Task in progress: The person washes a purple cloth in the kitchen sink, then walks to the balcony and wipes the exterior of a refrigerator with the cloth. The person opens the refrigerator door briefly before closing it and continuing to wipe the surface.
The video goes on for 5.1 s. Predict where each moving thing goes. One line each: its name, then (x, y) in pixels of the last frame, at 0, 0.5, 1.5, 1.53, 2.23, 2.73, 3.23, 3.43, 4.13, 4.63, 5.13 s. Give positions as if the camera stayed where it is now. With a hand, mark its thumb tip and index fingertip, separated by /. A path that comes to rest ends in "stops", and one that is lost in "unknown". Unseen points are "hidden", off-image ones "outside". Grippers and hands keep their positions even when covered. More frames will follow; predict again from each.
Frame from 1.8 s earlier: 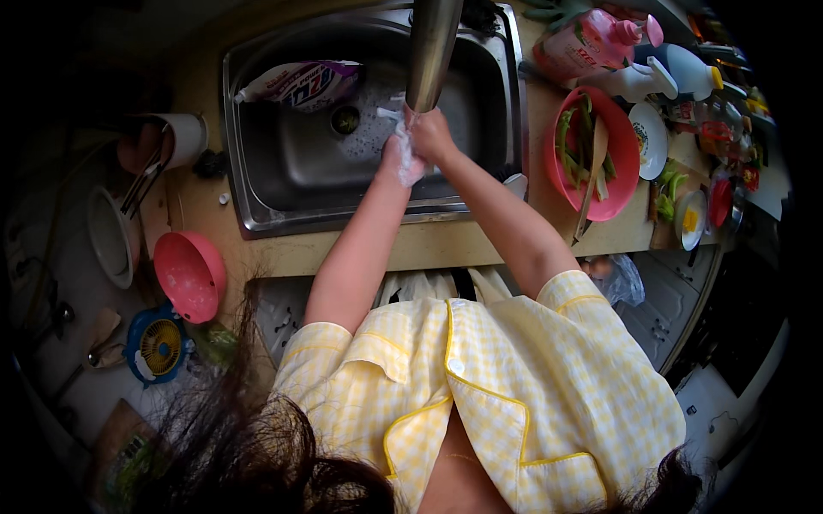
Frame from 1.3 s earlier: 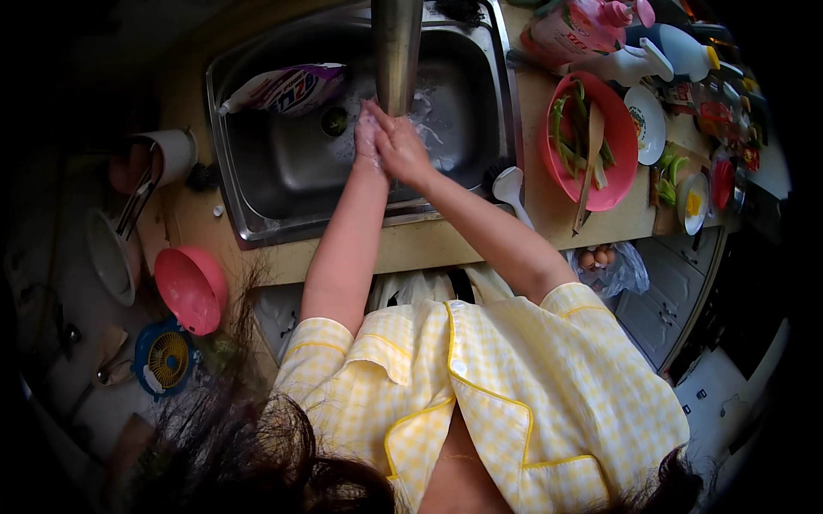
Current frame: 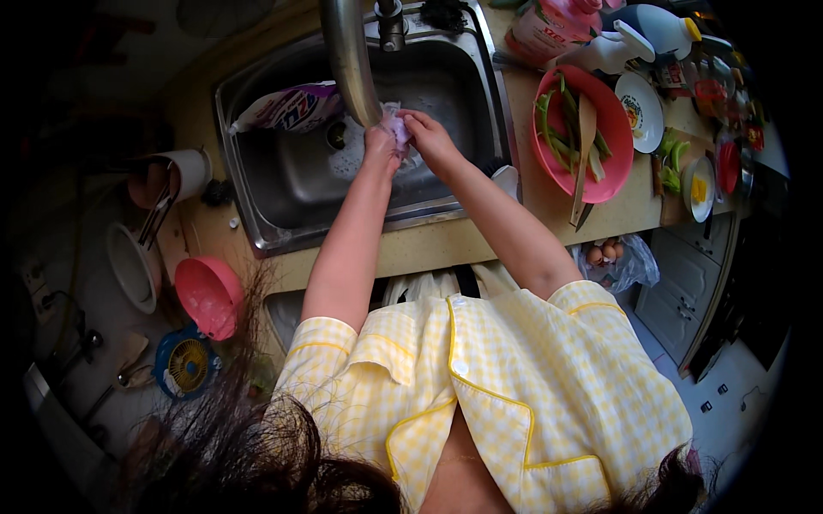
purple cloth: (397, 132) (389, 135) (393, 125) (393, 123) (390, 131) (388, 125) (390, 128) (392, 135) (394, 132) (385, 137) (374, 161)
left hand: (379, 107)/(394, 114) (388, 128)/(387, 123) (385, 112)/(402, 100) (382, 108)/(400, 96) (379, 114)/(401, 99) (388, 115)/(386, 103) (375, 104)/(396, 115) (368, 107)/(388, 111) (377, 113)/(392, 107) (367, 119)/(383, 116) (359, 141)/(369, 142)
right hand: (405, 117)/(396, 113) (403, 123)/(401, 120) (391, 104)/(391, 90) (392, 106)/(393, 92) (388, 112)/(389, 93) (397, 113)/(397, 99) (404, 111)/(385, 115) (403, 107)/(390, 107) (393, 93)/(399, 74) (412, 65)/(392, 71) (404, 82)/(378, 90)

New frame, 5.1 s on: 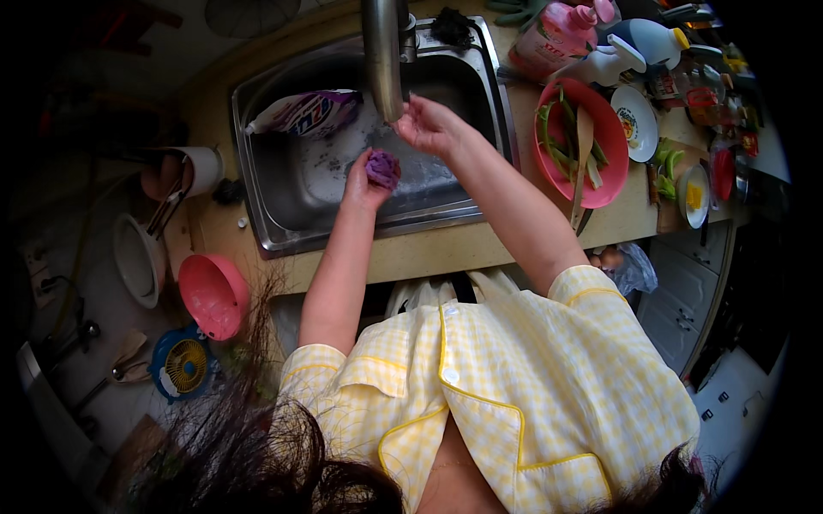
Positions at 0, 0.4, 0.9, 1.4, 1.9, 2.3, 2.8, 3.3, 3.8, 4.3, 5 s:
purple cloth: (382, 168) (385, 162) (390, 162) (381, 164) (370, 165) (363, 163) (371, 178) (392, 166) (366, 163) (367, 173) (396, 162)
left hand: (368, 149)/(378, 150) (371, 143)/(382, 144) (376, 142)/(389, 142) (367, 144)/(381, 144) (370, 145)/(383, 147) (355, 146)/(364, 148) (357, 154)/(365, 154) (387, 141)/(394, 157) (359, 130)/(373, 147) (333, 152)/(370, 149) (386, 147)/(379, 143)
right hand: (414, 93)/(389, 99) (435, 49)/(418, 53) (416, 60)/(392, 66) (395, 48)/(398, 45) (375, 164)/(376, 153) (372, 187)/(379, 165) (390, 190)/(390, 174) (395, 171)/(392, 153) (375, 161)/(370, 145) (392, 154)/(385, 156) (383, 142)/(390, 149)

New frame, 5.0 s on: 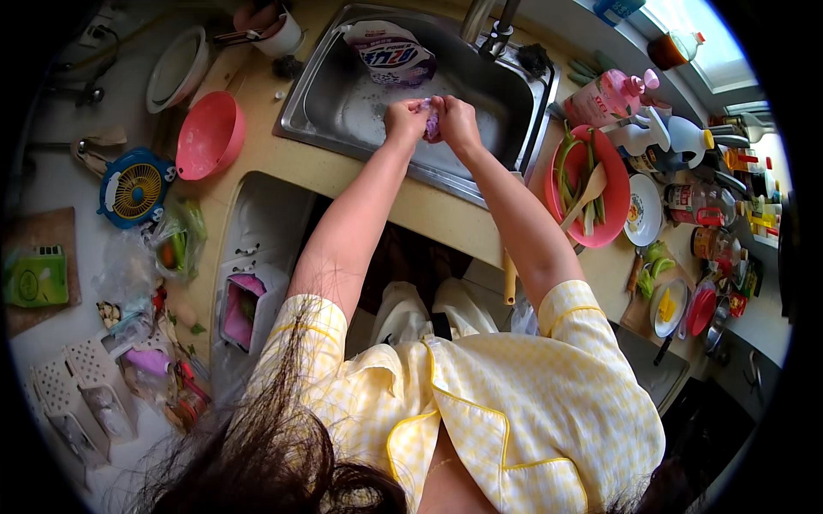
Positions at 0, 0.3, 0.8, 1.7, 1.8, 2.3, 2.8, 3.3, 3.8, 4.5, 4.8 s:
purple cloth: (432, 122) (428, 117) (351, 180) (280, 507) (284, 513) outside outside outside outside outside outside
left hand: (431, 106)/(427, 102) (424, 101)/(423, 96) (341, 180)/(337, 171) (283, 512)/(281, 511) outside outside outside outside outside outside outside
right hand: (433, 98)/(434, 109) (429, 92)/(429, 102) (344, 159)/(337, 169) (272, 506)/(275, 507) (274, 511)/(276, 511) outside outside outside outside outside outside

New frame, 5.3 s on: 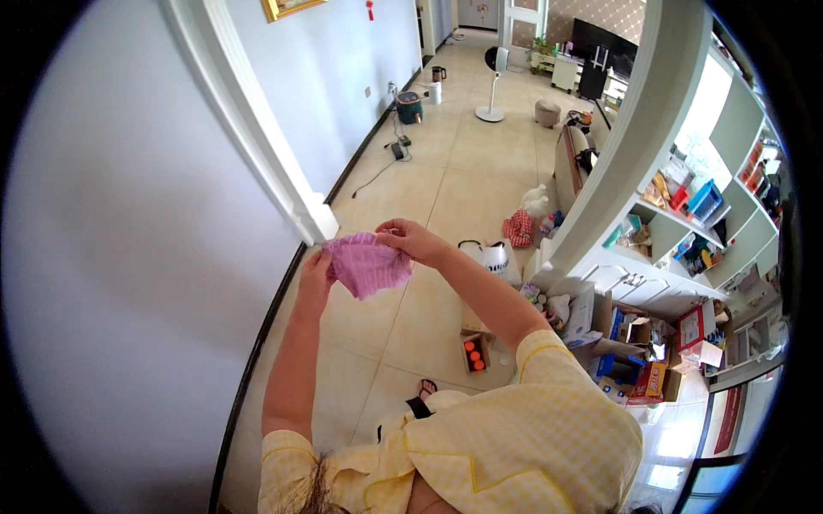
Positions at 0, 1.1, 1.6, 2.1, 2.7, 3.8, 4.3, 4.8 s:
purple cloth: (368, 263) (466, 88) (506, 71) (531, 65) (532, 43) (570, 47) (599, 53) (627, 68)
left hand: (330, 247)/(339, 244) (449, 73)/(455, 77) (500, 60)/(501, 65) (523, 53)/(525, 58) (531, 38)/(534, 41) (570, 42)/(572, 45) (597, 48)/(600, 50) (624, 63)/(626, 65)
right hand: (381, 236)/(378, 233) (491, 82)/(490, 88) (521, 71)/(522, 73) (544, 66)/(543, 69) (535, 42)/(534, 43) (574, 48)/(573, 49) (607, 55)/(607, 57) (634, 69)/(634, 72)

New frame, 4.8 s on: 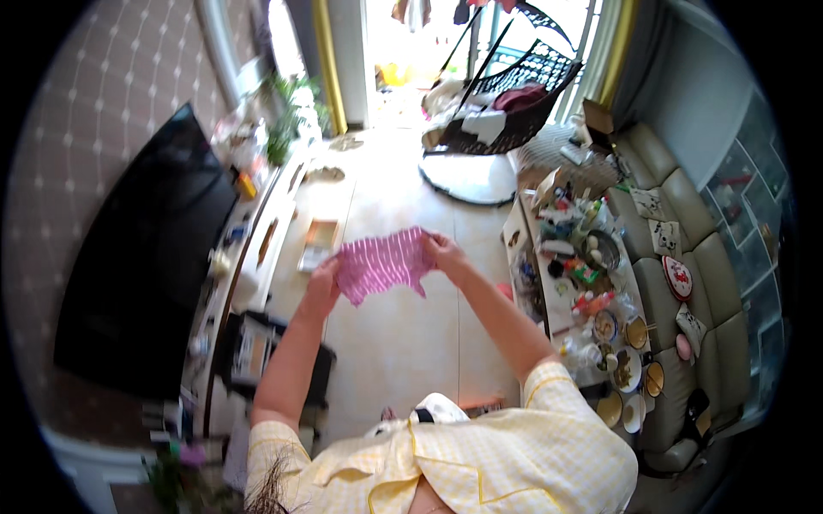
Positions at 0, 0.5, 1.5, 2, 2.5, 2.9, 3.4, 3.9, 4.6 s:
purple cloth: (383, 263) (400, 152) (389, 73) (395, 56) (431, 48) (450, 44) (480, 46) (522, 60) (560, 78)
left hand: (339, 258)/(350, 250) (374, 140)/(379, 140) (375, 65)/(379, 66) (384, 50)/(388, 51) (423, 42)/(426, 43) (444, 38)/(447, 40) (476, 41)/(478, 43) (518, 54)/(520, 56) (560, 72)/(560, 74)
right hand: (421, 237)/(415, 239) (428, 141)/(426, 144) (407, 69)/(407, 71) (410, 51)/(410, 54) (446, 44)/(446, 48) (463, 42)/(463, 44) (492, 46)/(492, 47) (533, 62)/(533, 63) (568, 81)/(569, 83)

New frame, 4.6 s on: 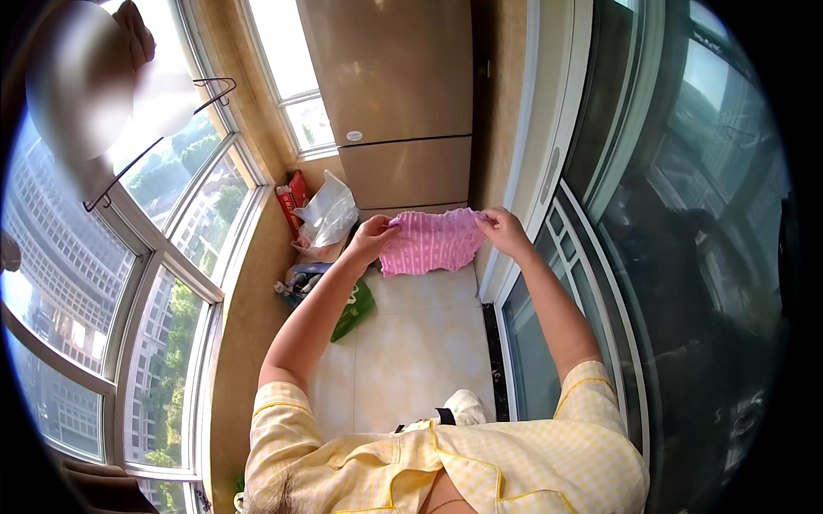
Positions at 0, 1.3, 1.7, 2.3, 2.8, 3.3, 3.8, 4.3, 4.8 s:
purple cloth: (431, 242) (380, 6) (384, 89) (340, 10) (308, 49) outside outside outside (444, 24)
left hand: (400, 229)/(399, 228) (382, 22)/(377, 5) (383, 103)/(383, 86) (348, 29)/(338, 14) (320, 67)/(305, 55) (303, 10)/outside outside outside (443, 43)/(446, 27)
right hand: (476, 221)/(477, 221) (383, 19)/(383, 2) (385, 103)/(389, 83) (337, 31)/(343, 8) (310, 70)/(306, 47) (288, 15)/outside (322, 3)/outside outside (435, 38)/(455, 23)

